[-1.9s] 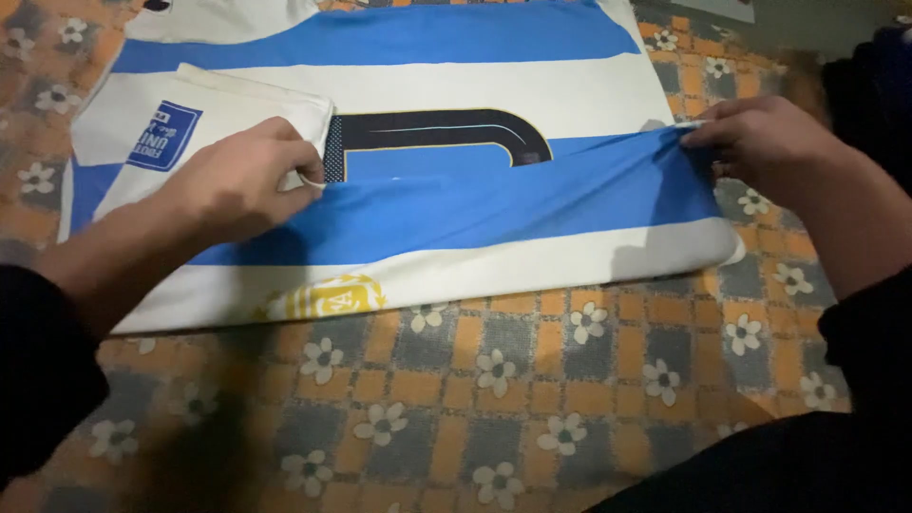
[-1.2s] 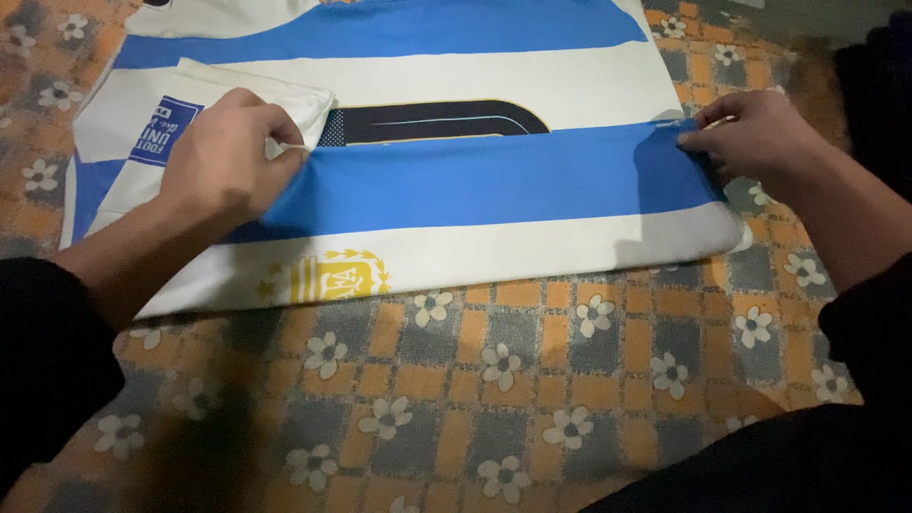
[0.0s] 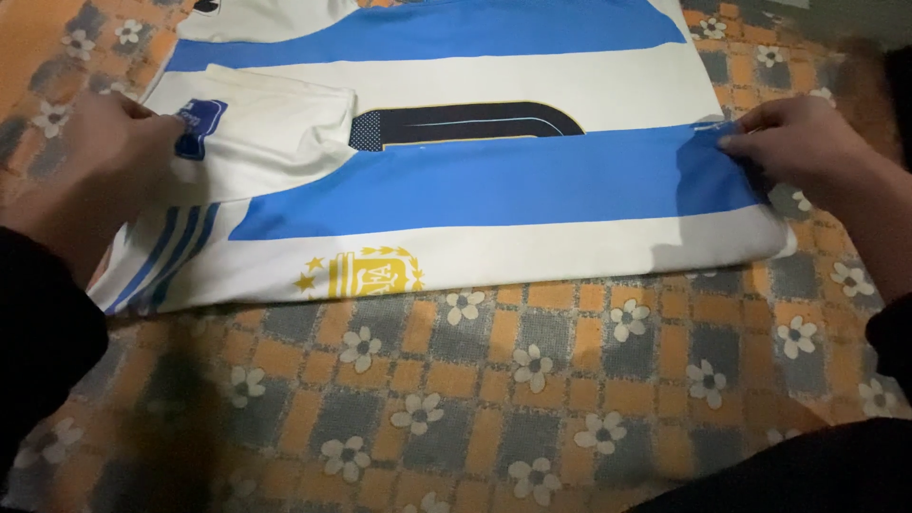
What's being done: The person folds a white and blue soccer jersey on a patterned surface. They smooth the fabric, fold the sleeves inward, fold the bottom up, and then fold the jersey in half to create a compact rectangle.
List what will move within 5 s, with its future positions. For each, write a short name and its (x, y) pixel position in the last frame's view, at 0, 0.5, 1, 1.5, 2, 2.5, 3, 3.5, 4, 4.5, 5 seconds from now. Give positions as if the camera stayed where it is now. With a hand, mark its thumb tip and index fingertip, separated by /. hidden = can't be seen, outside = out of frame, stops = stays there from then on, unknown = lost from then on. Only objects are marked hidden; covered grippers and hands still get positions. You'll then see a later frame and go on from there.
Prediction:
white and blue striped soccer jersey: (449, 145) (446, 142) (431, 143) (434, 143) (441, 142) (437, 140) (453, 183) (438, 219) (433, 199) stops
left hand: (177, 128)/(165, 132) (163, 128)/(161, 140) (136, 230)/(128, 248) (81, 304)/(111, 290) (79, 269)/(127, 277) (67, 242)/(84, 242) (13, 282)/(0, 279) (58, 379)/(74, 367) (287, 262)/(273, 234) (344, 260)/(317, 192) (400, 311)/(396, 232)
right hand: (724, 142)/(734, 138) (716, 138)/(734, 139) (724, 183)/(739, 196) (772, 231)/(758, 225) (740, 217)/(744, 231) (775, 187)/(759, 187) (831, 217)/(825, 212) (770, 302)/(788, 302) (620, 246)/(634, 199) (625, 218)/(669, 162) (579, 246)/(627, 178)

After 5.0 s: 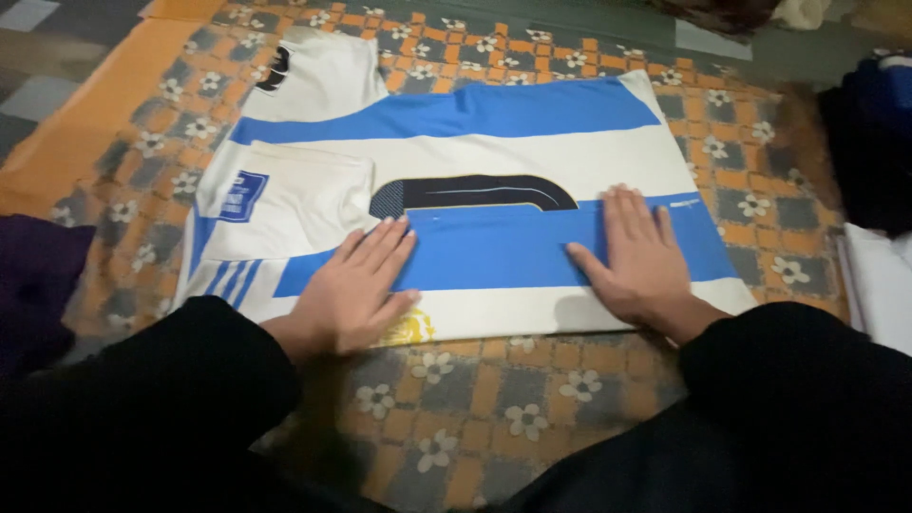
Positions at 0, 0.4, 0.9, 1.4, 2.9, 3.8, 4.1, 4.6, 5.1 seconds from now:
left hand: (418, 299)/(416, 236) (283, 254)/(249, 214) (359, 204)/(327, 165) (371, 166)/(360, 162) (322, 152)/(326, 148) (347, 142)/(345, 138) (370, 213)/(364, 171) (382, 211)/(369, 167) (347, 201)/(325, 159)

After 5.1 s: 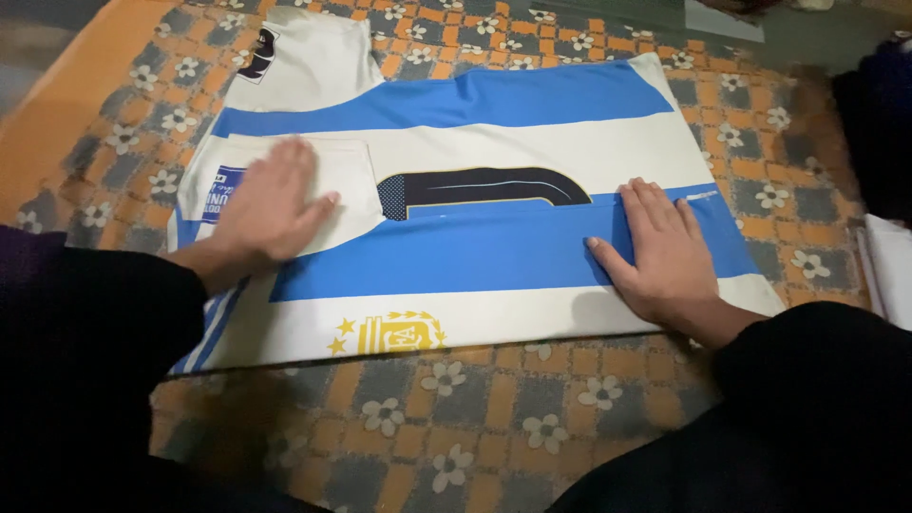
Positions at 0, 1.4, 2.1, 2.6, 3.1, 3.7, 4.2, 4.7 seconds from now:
left hand: (343, 194)/(317, 149) (253, 222)/(226, 174) (260, 227)/(223, 174) (245, 311)/(231, 295) (247, 327)/(244, 295) (352, 204)/(368, 181) (379, 213)/(378, 207) (381, 204)/(376, 202)
right hand: (591, 238)/(620, 191) (629, 222)/(673, 180) (641, 230)/(694, 187) (629, 301)/(664, 263) (765, 234)/(753, 228) (693, 193)/(692, 180) (703, 192)/(709, 193) (710, 180)/(711, 170)

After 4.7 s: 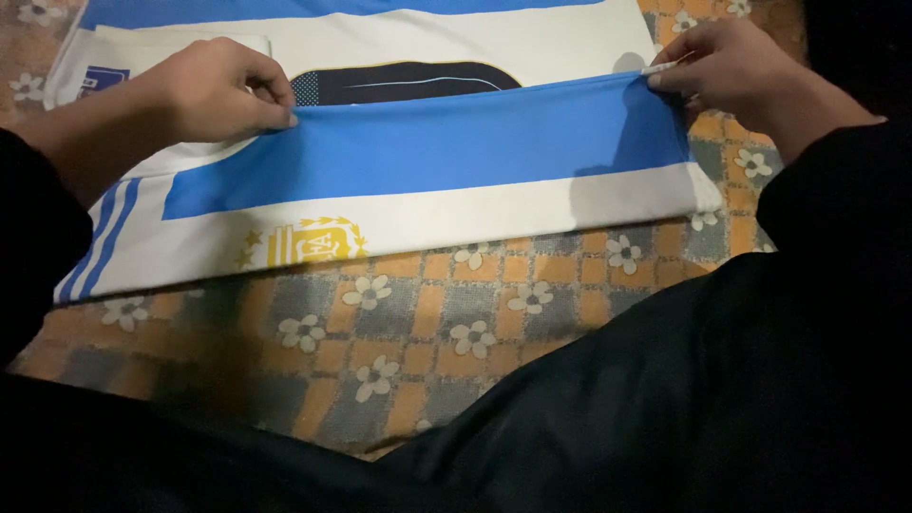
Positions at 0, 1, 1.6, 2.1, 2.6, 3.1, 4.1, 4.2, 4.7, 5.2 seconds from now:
white and blue striped soccer jersey: (373, 107) (371, 106) (373, 104) (391, 100) (390, 98) (393, 99) (385, 109) stops
left hand: (290, 119)/(287, 118) (289, 116)/(278, 109) (266, 104)/(274, 97) (63, 127)/(52, 135) (85, 134)/(72, 136) (58, 118)/(44, 126) (221, 20)/(213, 20) (206, 4)/outside (118, 49)/(106, 48) (98, 51)/(42, 44)

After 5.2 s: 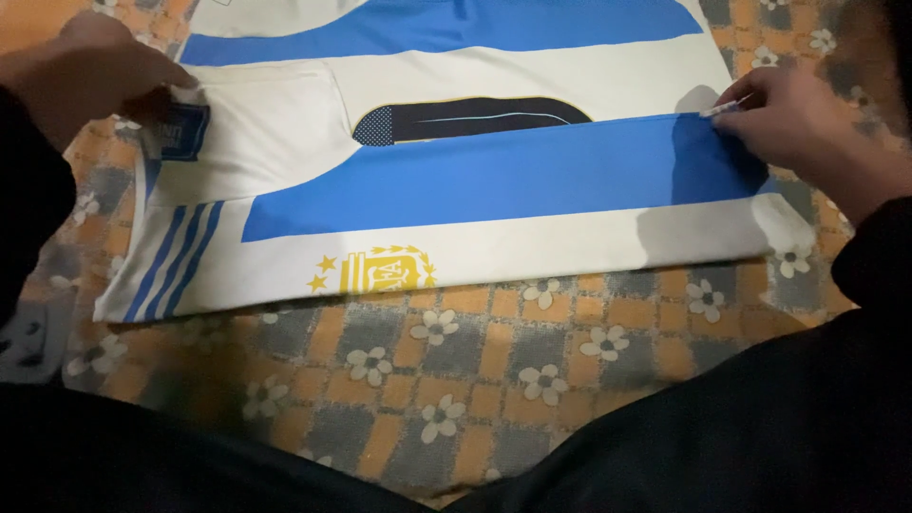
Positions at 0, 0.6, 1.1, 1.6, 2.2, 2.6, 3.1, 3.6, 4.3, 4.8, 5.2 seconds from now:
white and blue striped soccer jersey: (449, 134) (459, 130) (444, 133) (464, 132) (453, 132) (453, 132) (453, 132) (453, 132) (453, 132) (464, 131) (418, 129)
left hand: (196, 83)/(152, 77) (228, 65)/(208, 62) (325, 56)/(323, 48) (339, 122)/(314, 70) (356, 130)/(328, 84) (300, 153)/(272, 133) (289, 176)/(230, 130) (211, 173)/(149, 134) (173, 249)/(134, 188) (164, 244)/(128, 180) (168, 249)/(129, 189)
right hand: (714, 116)/(725, 106) (717, 112)/(729, 108) (715, 109)/(728, 106) (725, 111)/(736, 108) (573, 177)/(602, 102) (601, 163)/(657, 95) (642, 162)/(698, 107) (642, 153)/(702, 102) (313, 102)/(317, 55) (245, 94)/(272, 80) (205, 110)/(194, 94)

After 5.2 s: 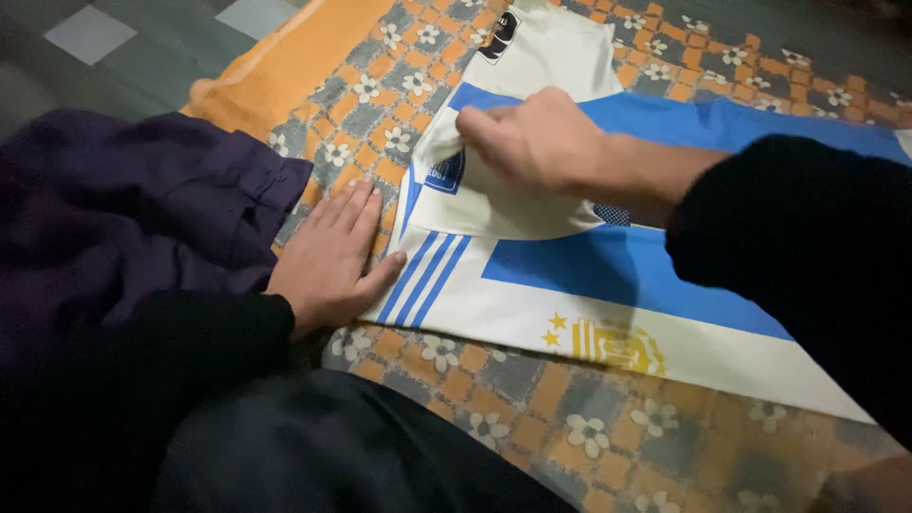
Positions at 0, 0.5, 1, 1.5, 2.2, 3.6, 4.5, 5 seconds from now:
right hand: (484, 152)/(482, 138) (497, 264)/(481, 244) (512, 283)/(472, 247) (489, 289)/(466, 253) (456, 298)/(437, 275) (491, 306)/(501, 271) (481, 269)/(539, 211) (414, 268)/(439, 201)

